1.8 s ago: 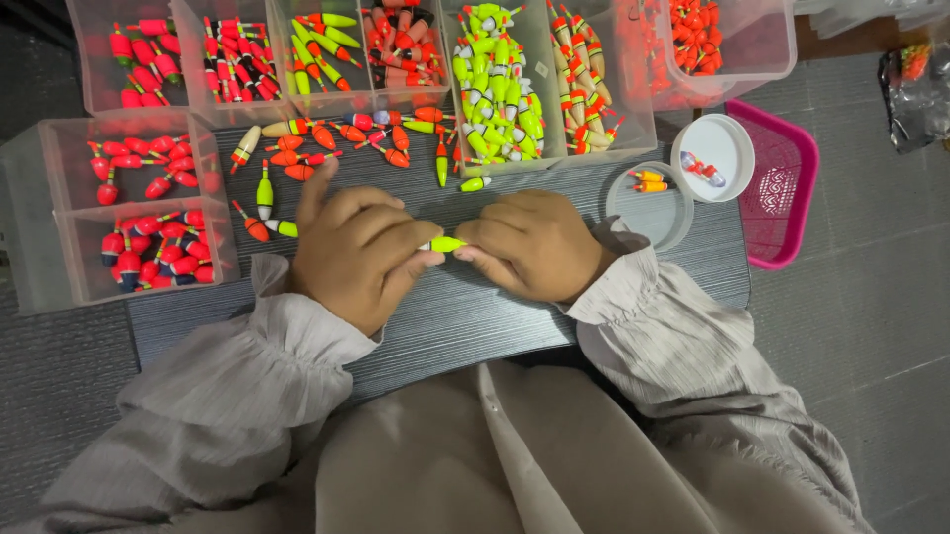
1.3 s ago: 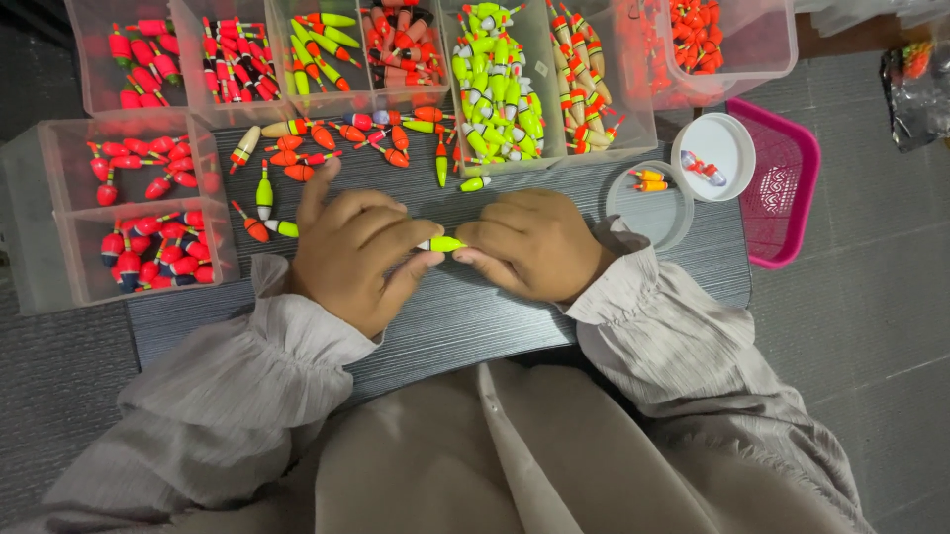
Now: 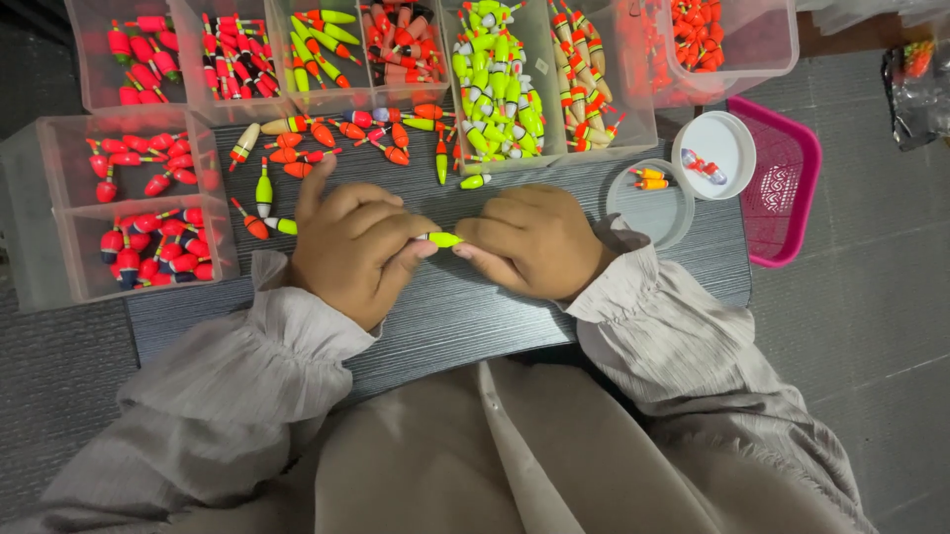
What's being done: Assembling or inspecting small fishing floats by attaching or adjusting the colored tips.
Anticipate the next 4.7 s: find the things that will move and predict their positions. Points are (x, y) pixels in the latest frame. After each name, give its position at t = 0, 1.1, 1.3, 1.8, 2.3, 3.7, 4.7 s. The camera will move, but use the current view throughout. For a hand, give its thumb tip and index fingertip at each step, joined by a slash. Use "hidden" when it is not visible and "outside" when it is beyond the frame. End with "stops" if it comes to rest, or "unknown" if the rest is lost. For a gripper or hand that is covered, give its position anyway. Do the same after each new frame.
orange oval float: (396, 154) (403, 188) (430, 211) (446, 235) (448, 229) (451, 251) (447, 243)
left hand: (433, 244)/(436, 229) (399, 184)/(399, 170) (429, 216)/(428, 198) (434, 240)/(432, 232) (433, 236)/(431, 232) (431, 250)/(430, 250) (431, 245)/(427, 245)
right hand: (458, 249)/(460, 236) (489, 182)/(493, 156) (456, 224)/(452, 199) (454, 242)/(450, 228) (449, 242)/(453, 216) (446, 263)/(452, 240) (445, 251)/(447, 230)

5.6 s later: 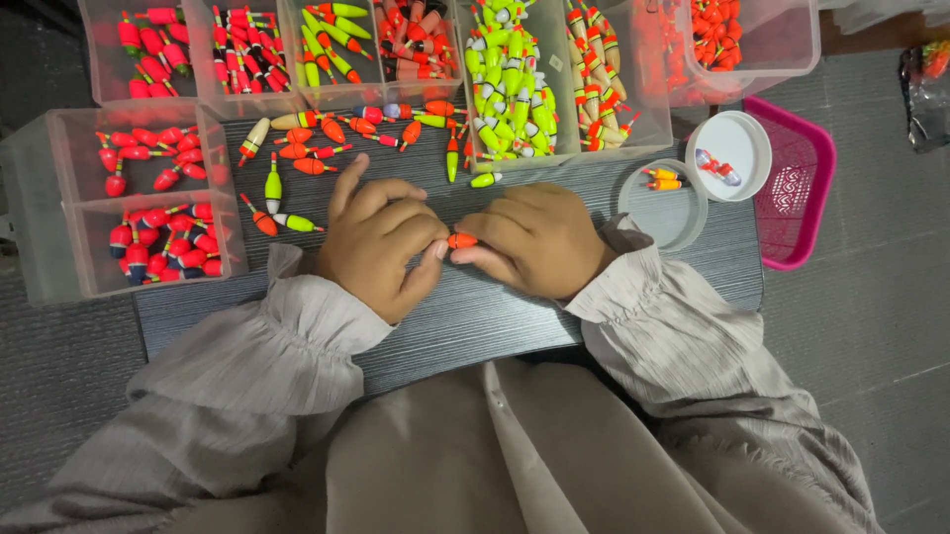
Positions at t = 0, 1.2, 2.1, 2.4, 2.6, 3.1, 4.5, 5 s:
orange oval float: (462, 240) (462, 240) (669, 83) hidden hidden hidden hidden hidden
orange oval float: (310, 165) (310, 165) hidden hidden hidden (459, 255) stops
left hand: (443, 242)/(438, 244) (440, 241)/(437, 243) (346, 182)/(344, 157) (269, 181)/(293, 163) (272, 171)/(297, 174) (456, 246)/(446, 248) (451, 260)/(452, 255) (451, 260)/(457, 255)
right hand: (455, 255)/(459, 227) (454, 253)/(457, 227) (666, 88)/(679, 89) (785, 28)/outside (708, 55)/(728, 33) (458, 258)/(468, 237) (464, 264)/(477, 251) (462, 266)/(477, 253)

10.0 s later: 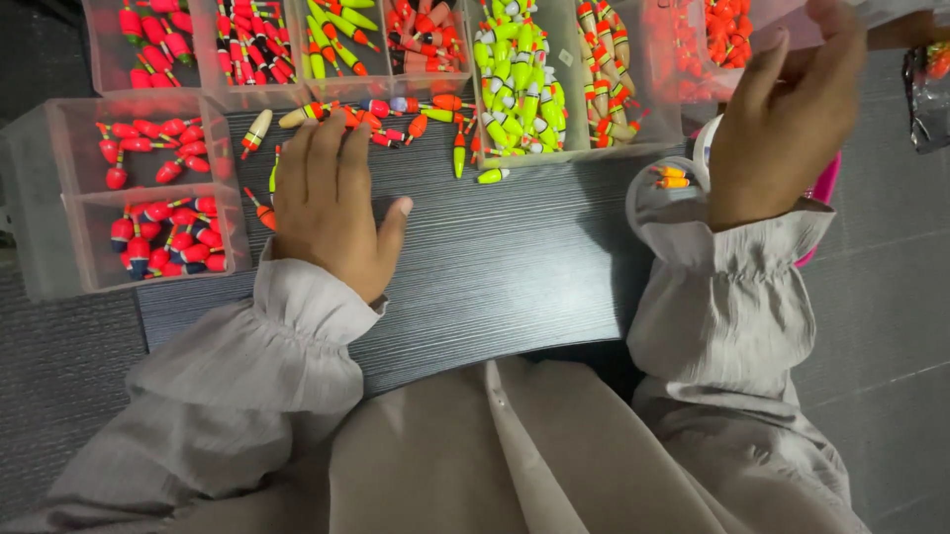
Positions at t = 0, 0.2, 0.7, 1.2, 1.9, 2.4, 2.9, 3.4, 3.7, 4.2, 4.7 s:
slender yellow and orange float: (459, 154) (459, 154) (459, 154) (461, 152) (451, 201) (471, 214) (472, 222) (474, 227) (467, 232) (468, 227) (473, 225)
left hand: (407, 198)/(365, 133) (406, 201)/(367, 136) (454, 242)/(460, 188) (464, 230)/(463, 171) (452, 218)/(428, 206) (463, 214)/(449, 200) (467, 226)/(465, 217) (471, 235)/(469, 224) (474, 240)/(470, 222) (469, 238)/(469, 221) (463, 234)/(470, 220)
right hand: (784, 39)/(807, 11) (731, 49)/(747, 26) (605, 122)/(600, 116) (583, 135)/(580, 129) (566, 144)/(564, 141) (496, 221)/(494, 201) (492, 227)/(486, 216) stops

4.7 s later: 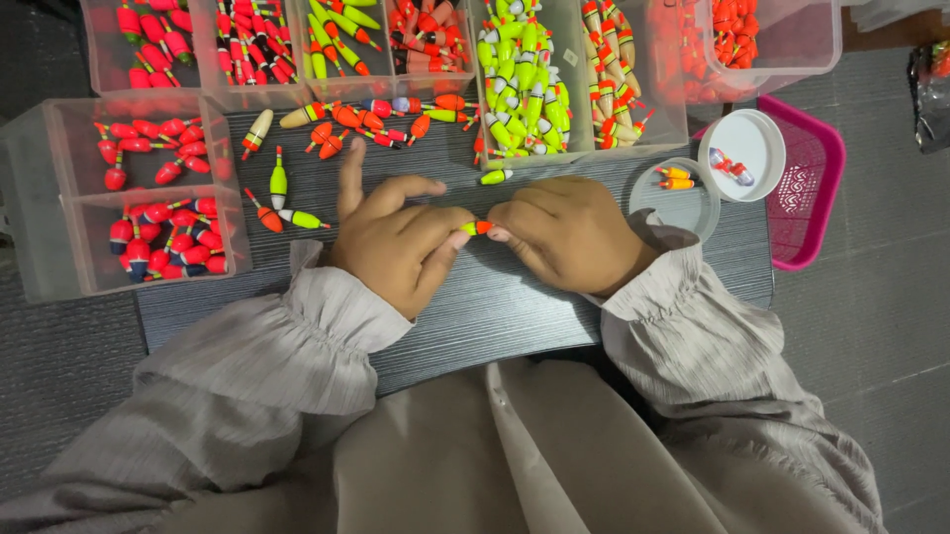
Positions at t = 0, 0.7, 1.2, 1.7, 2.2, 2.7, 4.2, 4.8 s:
slender yellow and orange float: (473, 227) (468, 226) (469, 223) (464, 224) (370, 129) hidden hidden hidden
small red float with dark band: (398, 135) (398, 135) (398, 135) (398, 135) hidden hidden (483, 228) (479, 230)
left hand: (463, 235)/(470, 220) (467, 237)/(473, 214) (462, 231)/(468, 216) (465, 232)/(465, 213) (381, 144)/(368, 112) (366, 158)/(353, 125) (466, 239)/(472, 236) (464, 237)/(468, 240)

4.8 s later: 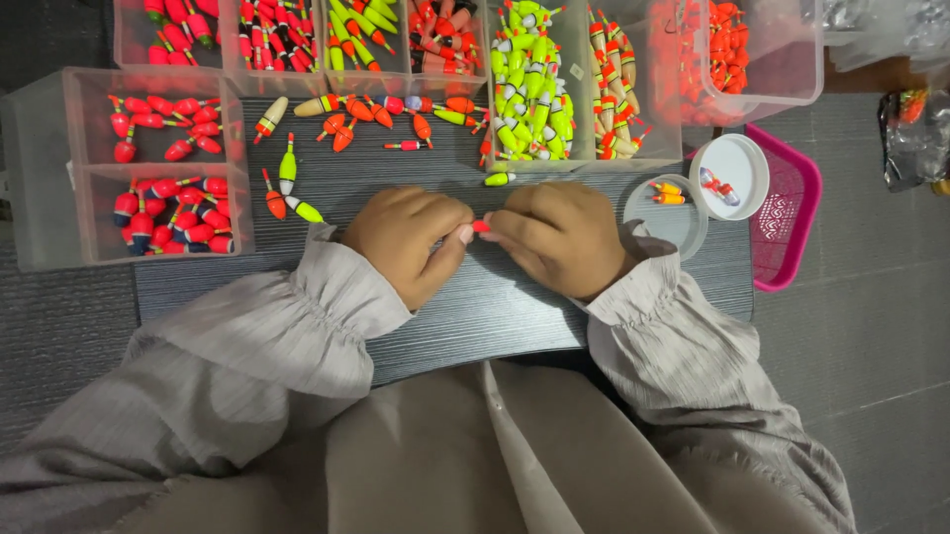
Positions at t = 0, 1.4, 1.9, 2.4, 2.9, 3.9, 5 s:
orange oval float: (334, 123) (334, 123) (334, 123) (334, 123) (334, 123) hidden (472, 239)
left hand: (466, 231)/(469, 235) (463, 228)/(470, 229) (465, 229)/(472, 227) (463, 227)/(472, 224) (466, 221)/(471, 221) (356, 152)/(326, 126) (466, 251)/(470, 232)
right hand: (490, 227)/(487, 216) (485, 229)/(488, 209) (487, 228)/(489, 215) (481, 233)/(484, 209) (485, 222)/(489, 209) (496, 214)/(498, 184) (486, 238)/(483, 231)

